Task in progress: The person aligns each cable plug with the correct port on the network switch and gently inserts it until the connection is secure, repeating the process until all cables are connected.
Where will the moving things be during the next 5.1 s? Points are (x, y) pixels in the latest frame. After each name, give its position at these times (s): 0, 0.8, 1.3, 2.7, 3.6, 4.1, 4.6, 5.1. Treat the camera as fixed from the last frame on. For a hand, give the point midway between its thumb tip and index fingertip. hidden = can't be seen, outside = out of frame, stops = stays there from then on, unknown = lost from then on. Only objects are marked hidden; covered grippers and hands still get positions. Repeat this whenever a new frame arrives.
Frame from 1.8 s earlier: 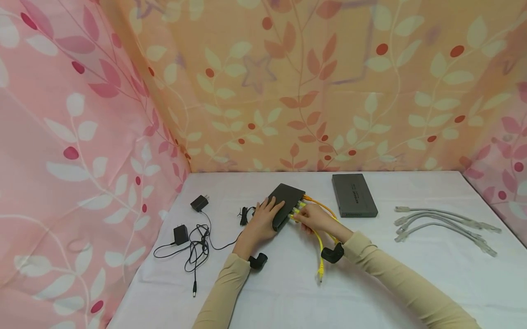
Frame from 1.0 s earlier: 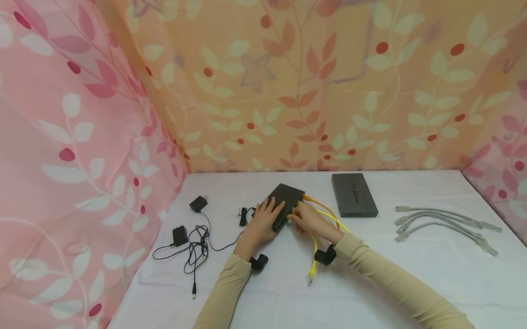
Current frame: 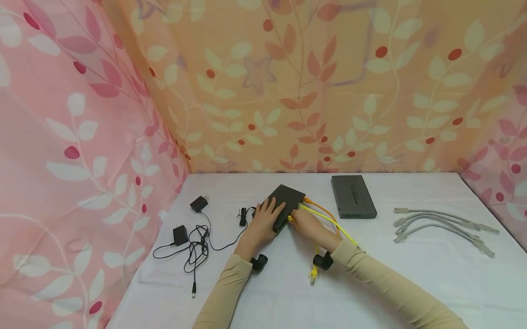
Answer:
black network switch: (284, 203) (271, 200) (267, 198) (259, 188) stops
yellow ethernet cable: (317, 249) (305, 247) (307, 243) (295, 191) (299, 197) stops
left hand: (280, 216) (271, 214) (270, 211) (265, 199) (278, 201) (308, 202) (338, 210) (348, 216)
right hand: (289, 222) (281, 213) (283, 207) (315, 198) (329, 203) (359, 201) (371, 201) (368, 203)

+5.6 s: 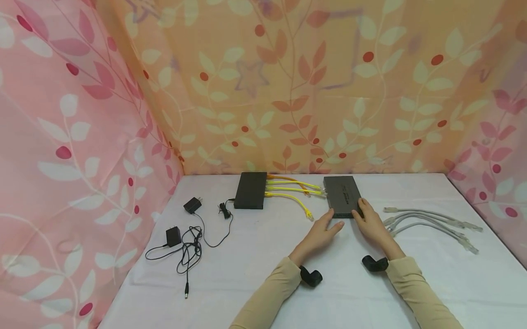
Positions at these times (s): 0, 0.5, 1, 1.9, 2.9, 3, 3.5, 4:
gray network switch: (343, 196) (343, 198) (345, 202) (347, 211) (348, 217) stops
left hand: (338, 216) (338, 218) (340, 224) (346, 237) (345, 235) (340, 228) (326, 204) (324, 198)
right hand: (358, 205) (358, 207) (360, 212) (357, 225) (358, 231) stops

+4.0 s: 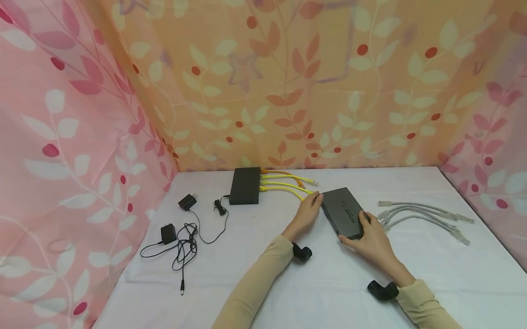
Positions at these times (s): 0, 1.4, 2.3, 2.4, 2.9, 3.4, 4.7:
gray network switch: (343, 213) (335, 219) (322, 219) (321, 219) (317, 219) (311, 222) (293, 228)
left hand: (320, 193) (309, 201) (293, 204) (292, 204) (287, 206) (278, 209) (263, 214)
right hand: (352, 224) (349, 230) (337, 229) (336, 229) (333, 229) (325, 231) (307, 237)

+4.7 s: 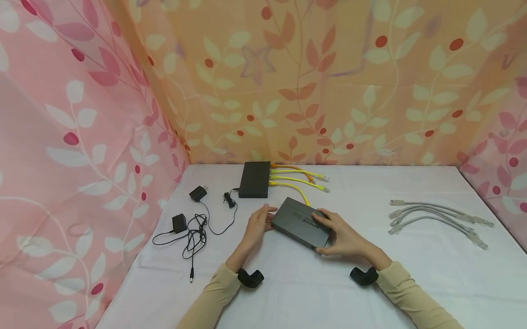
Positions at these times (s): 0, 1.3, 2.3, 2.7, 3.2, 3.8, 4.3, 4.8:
left hand: (271, 208) (276, 206) (236, 213) (219, 241) (197, 260) (201, 266) (222, 253) (246, 241)

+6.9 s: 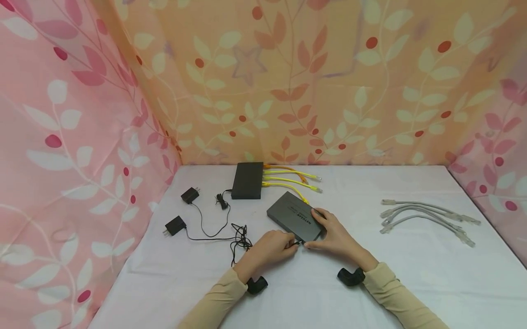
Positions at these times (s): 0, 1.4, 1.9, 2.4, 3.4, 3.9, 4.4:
gray network switch: (296, 218) (295, 217) (297, 218) (298, 220) (295, 228) stops
left hand: (294, 249) (299, 250) (297, 246) (271, 212) (283, 209) (288, 202) (295, 195)
right hand: (309, 229) (308, 229) (312, 229) (319, 225) (314, 241) (313, 244) (307, 249)

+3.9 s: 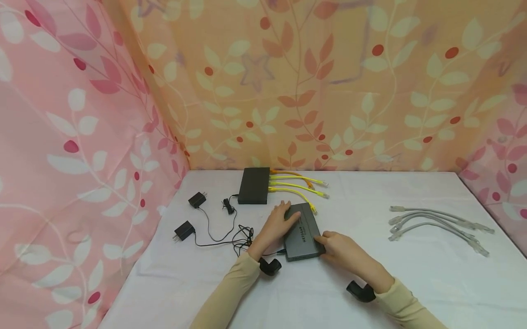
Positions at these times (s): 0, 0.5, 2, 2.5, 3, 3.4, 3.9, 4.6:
left hand: (294, 207) (301, 200) (314, 213) (309, 232) unknown
right hand: (320, 250) (314, 255) (307, 256) (327, 243) (370, 235) (391, 237) (398, 240) (396, 234)

